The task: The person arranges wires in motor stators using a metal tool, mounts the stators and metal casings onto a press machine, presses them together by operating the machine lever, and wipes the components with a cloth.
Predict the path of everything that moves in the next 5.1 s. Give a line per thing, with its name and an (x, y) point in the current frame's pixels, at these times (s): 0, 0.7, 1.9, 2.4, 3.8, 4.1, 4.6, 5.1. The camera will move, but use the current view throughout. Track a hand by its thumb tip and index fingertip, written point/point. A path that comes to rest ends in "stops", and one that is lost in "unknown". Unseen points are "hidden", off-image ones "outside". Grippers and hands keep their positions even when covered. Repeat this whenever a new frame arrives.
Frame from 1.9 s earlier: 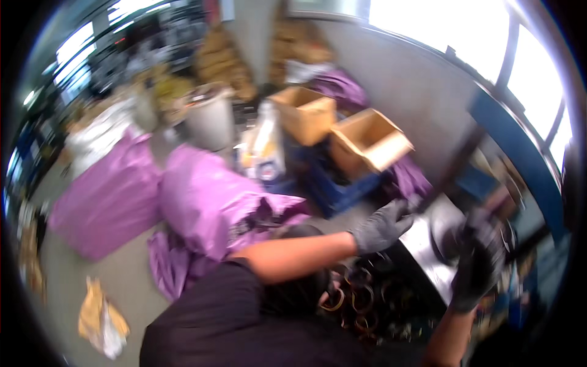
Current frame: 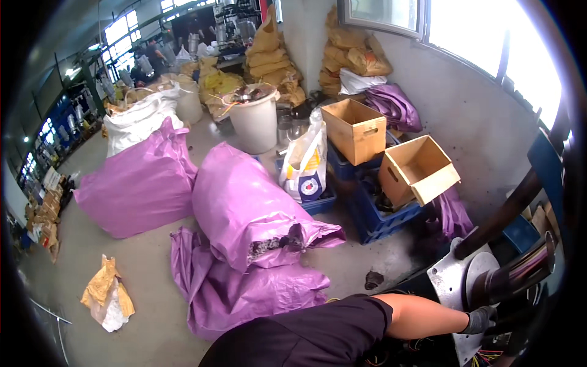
shiny cylindrical metal motor casing: (518, 273) (517, 273) (465, 345) (449, 346) (450, 347) (447, 356) (443, 337) (439, 326)
left hand: (492, 324)/(497, 319) (504, 290)/(502, 310) (484, 309)/(482, 294) (474, 307)/(479, 304) (489, 299)/(483, 294) (494, 298)/(495, 294) (484, 293)/(483, 284) (483, 277)/(479, 271)
right hand: (532, 304)/(541, 290) (546, 249)/(553, 236) (461, 340)/(463, 322) outside/(450, 359) outside/(425, 363) outside outside/(437, 348) (431, 354)/(434, 348)

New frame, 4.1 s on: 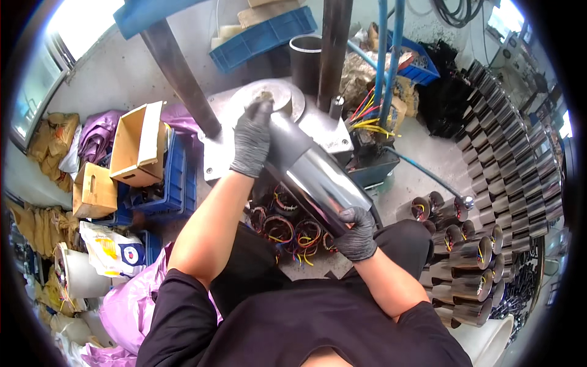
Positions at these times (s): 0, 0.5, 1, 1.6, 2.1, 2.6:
shiny cylindrical metal motor casing: (316, 174) (294, 173) (285, 172) (272, 177) (271, 182) (273, 176)
left hand: (268, 105)/(269, 101) (263, 114)/(258, 112) (253, 109)/(248, 110) (226, 117)/(231, 123) (209, 117)/(221, 123) (242, 124)/(238, 125)
right hand: (346, 216)/(324, 190) (316, 202)/(298, 186) (302, 195)/(295, 190) (324, 186)/(290, 180) (312, 196)/(293, 179) (291, 199)/(273, 190)

